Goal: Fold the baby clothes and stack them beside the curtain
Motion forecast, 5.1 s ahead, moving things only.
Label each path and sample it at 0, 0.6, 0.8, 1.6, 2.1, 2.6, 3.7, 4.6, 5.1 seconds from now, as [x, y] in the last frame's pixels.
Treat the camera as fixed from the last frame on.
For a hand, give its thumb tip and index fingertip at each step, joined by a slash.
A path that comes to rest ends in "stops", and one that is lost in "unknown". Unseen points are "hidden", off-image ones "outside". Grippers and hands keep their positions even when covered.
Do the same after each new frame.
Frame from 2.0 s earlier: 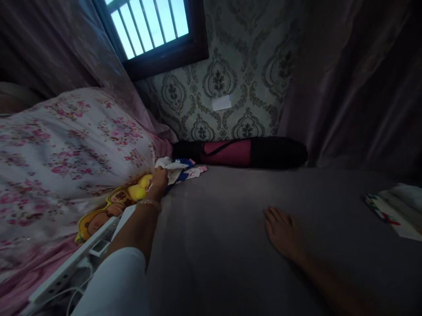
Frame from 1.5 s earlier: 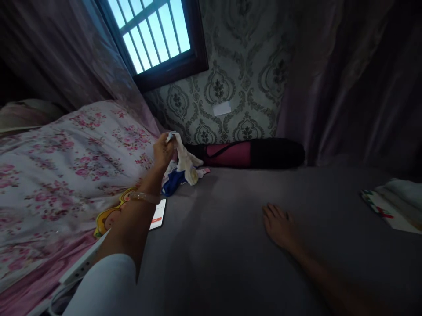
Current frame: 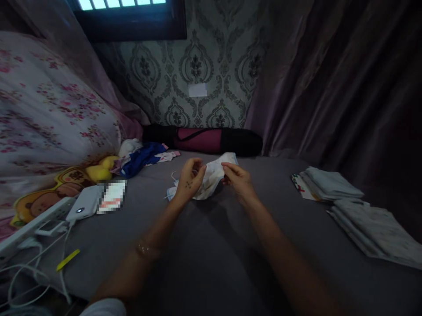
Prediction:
white baby shirt with blue trim: [210, 178] [205, 181] [208, 181] [222, 188] [236, 159] [236, 148] [235, 162] [236, 160] [236, 165]
left hand: [206, 167]/[203, 164] [210, 199]/[206, 192] [210, 194]/[209, 190] [207, 173]/[207, 174] [210, 121]/[208, 122] [220, 129]/[215, 131] [219, 138]/[215, 139] [219, 134]/[214, 136] [217, 133]/[215, 134]
right hand: [223, 167]/[223, 164] [229, 168]/[227, 161] [234, 169]/[231, 159] [258, 176]/[256, 175] [274, 132]/[268, 131] [271, 132]/[267, 134] [257, 147]/[256, 148] [262, 138]/[260, 139] [265, 134]/[261, 135]

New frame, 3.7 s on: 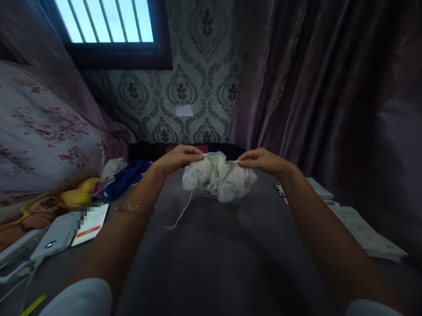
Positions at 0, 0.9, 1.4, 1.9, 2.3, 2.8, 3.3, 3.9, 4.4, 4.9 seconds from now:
white baby shirt with blue trim: [219, 176] [220, 174] [221, 178] [223, 174] [222, 182] [217, 238] [216, 236] [216, 217] stops
left hand: [204, 155]/[201, 156] [204, 151]/[200, 153] [202, 150]/[200, 151] [196, 149]/[197, 148] [188, 156]/[189, 149] [177, 157]/[179, 156] [199, 196]/[198, 199] [200, 185]/[199, 188] [202, 184]/[200, 186] [204, 184]/[200, 186]
right hand: [237, 161]/[237, 162] [241, 153]/[240, 154] [244, 150]/[241, 150] [248, 149]/[245, 148] [255, 156]/[251, 153] [258, 162]/[254, 163] [234, 199]/[235, 199] [231, 188]/[232, 190] [229, 187]/[228, 187] [226, 186]/[226, 187]

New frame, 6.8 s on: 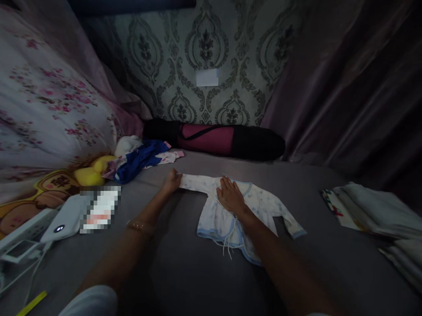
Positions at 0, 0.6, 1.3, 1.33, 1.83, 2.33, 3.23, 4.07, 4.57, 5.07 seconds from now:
right hand: [219, 189]/[222, 180] [219, 190]/[222, 180] [218, 190]/[221, 180] [218, 189]/[221, 180] [233, 178]/[231, 172] [305, 226]/[307, 232] [318, 211]/[311, 206] [313, 210]/[310, 208] [315, 210]/[315, 210] [293, 201]/[296, 198]

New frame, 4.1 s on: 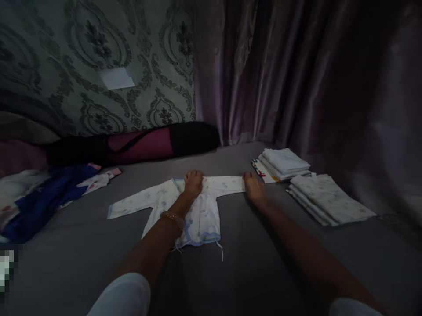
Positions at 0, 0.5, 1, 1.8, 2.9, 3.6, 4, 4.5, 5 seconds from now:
white baby shirt with blue trim: [188, 211] [189, 211] [188, 207] [181, 212] [180, 213] [180, 215] [179, 212] stops
left hand: [201, 178]/[202, 177] [200, 179]/[202, 175] [168, 219]/[171, 220] [149, 224]/[154, 224] [134, 248]/[137, 236] [155, 233]/[162, 226] [179, 225]/[177, 222] [173, 226]/[176, 224] [184, 230]/[190, 227]
right hand: [245, 179]/[244, 178] [247, 178]/[248, 178] [228, 178]/[231, 175] [191, 222]/[190, 225] [225, 232]/[224, 224] [208, 228]/[208, 223] [186, 231]/[189, 225] [188, 215]/[190, 216] [182, 217]/[182, 217]

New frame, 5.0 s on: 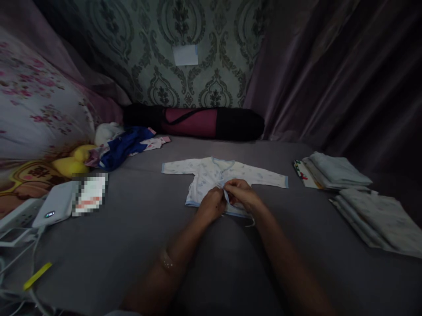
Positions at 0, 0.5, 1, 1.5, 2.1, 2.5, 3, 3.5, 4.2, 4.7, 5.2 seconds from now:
left hand: [222, 200]/[226, 200] [232, 211]/[230, 210] [186, 183]/[188, 184] [190, 186]/[188, 188] [171, 173]/[169, 174] [208, 184]/[214, 183] [213, 183]/[219, 181] [213, 179]/[215, 173] [219, 178]/[220, 172] [220, 175]/[222, 174] [225, 180]/[225, 177]
right hand: [225, 188]/[226, 189] [225, 187]/[225, 186] [223, 191]/[221, 194] [207, 201]/[201, 201] [210, 203]/[202, 201] [210, 203]/[203, 202] [226, 170]/[221, 170] [218, 167]/[219, 170] [225, 168]/[224, 166] [232, 167]/[227, 168] [236, 171]/[231, 170]

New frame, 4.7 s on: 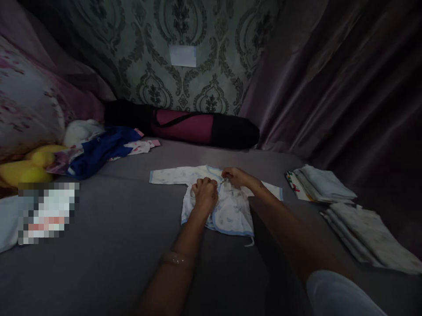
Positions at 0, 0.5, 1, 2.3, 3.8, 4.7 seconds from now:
left hand: [216, 187]/[217, 186] [221, 192]/[220, 188] [217, 186]/[217, 185] [219, 195]/[219, 183] [234, 223]/[239, 213] [255, 222]/[251, 206]
right hand: [228, 177]/[222, 178] [232, 182]/[227, 180] [228, 176]/[224, 174] [222, 181]/[226, 172] [258, 210]/[254, 211] [256, 197]/[250, 194]

